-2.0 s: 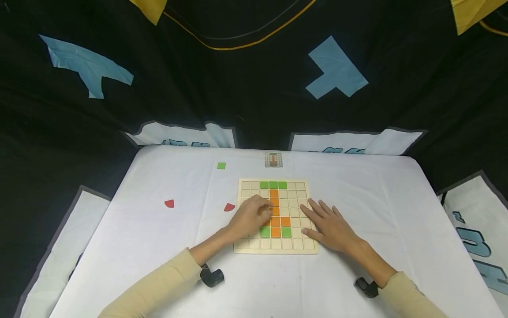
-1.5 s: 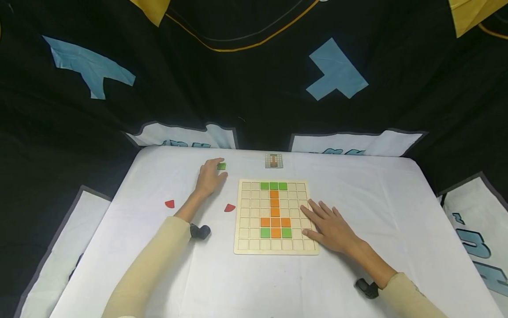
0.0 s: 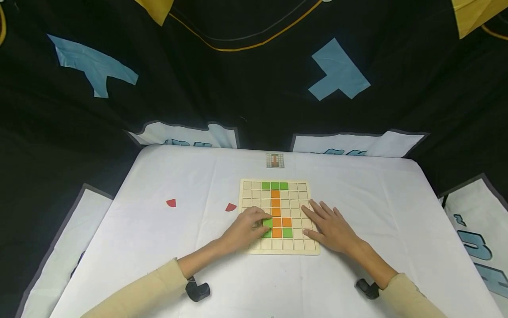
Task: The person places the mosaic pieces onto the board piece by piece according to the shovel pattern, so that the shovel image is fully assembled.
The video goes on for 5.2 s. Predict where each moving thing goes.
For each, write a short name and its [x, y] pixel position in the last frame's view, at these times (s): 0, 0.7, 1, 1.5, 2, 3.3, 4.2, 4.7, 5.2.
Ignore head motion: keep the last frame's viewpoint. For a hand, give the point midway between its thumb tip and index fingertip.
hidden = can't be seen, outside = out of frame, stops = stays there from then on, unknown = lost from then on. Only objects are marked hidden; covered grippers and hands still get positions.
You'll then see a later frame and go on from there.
green square tile: [268, 223] [276, 248] stops
red quarter-circle tile: [231, 208] [231, 208] [231, 208] [231, 208] [231, 208] [231, 207] [230, 206] [231, 206] [257, 228]
left hand: [264, 222] [272, 246] [271, 244] [271, 243] [275, 242] [233, 207] [226, 206] [229, 205] [253, 228]

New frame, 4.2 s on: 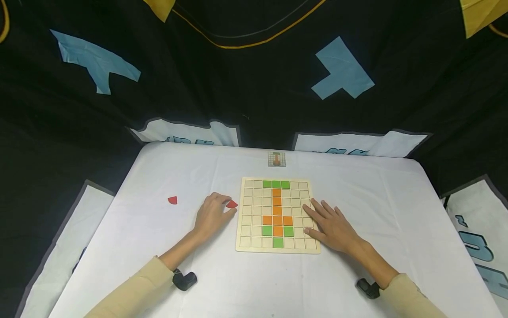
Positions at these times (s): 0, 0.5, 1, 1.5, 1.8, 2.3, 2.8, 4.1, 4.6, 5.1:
red quarter-circle tile: [232, 204] [232, 204] [258, 227] [265, 240] stops
left hand: [227, 204] [230, 203] [255, 227] [261, 240] [263, 240] [264, 239] [265, 239] [265, 239] [209, 208] [169, 201]

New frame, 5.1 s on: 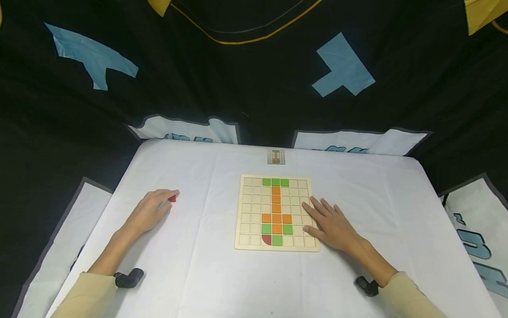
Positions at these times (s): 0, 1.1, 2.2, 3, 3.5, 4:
red quarter-circle tile: [172, 198] [181, 203] [272, 228] [284, 236] [288, 238] [288, 239]
left hand: [168, 199] [175, 203] [266, 229] [278, 237] stops

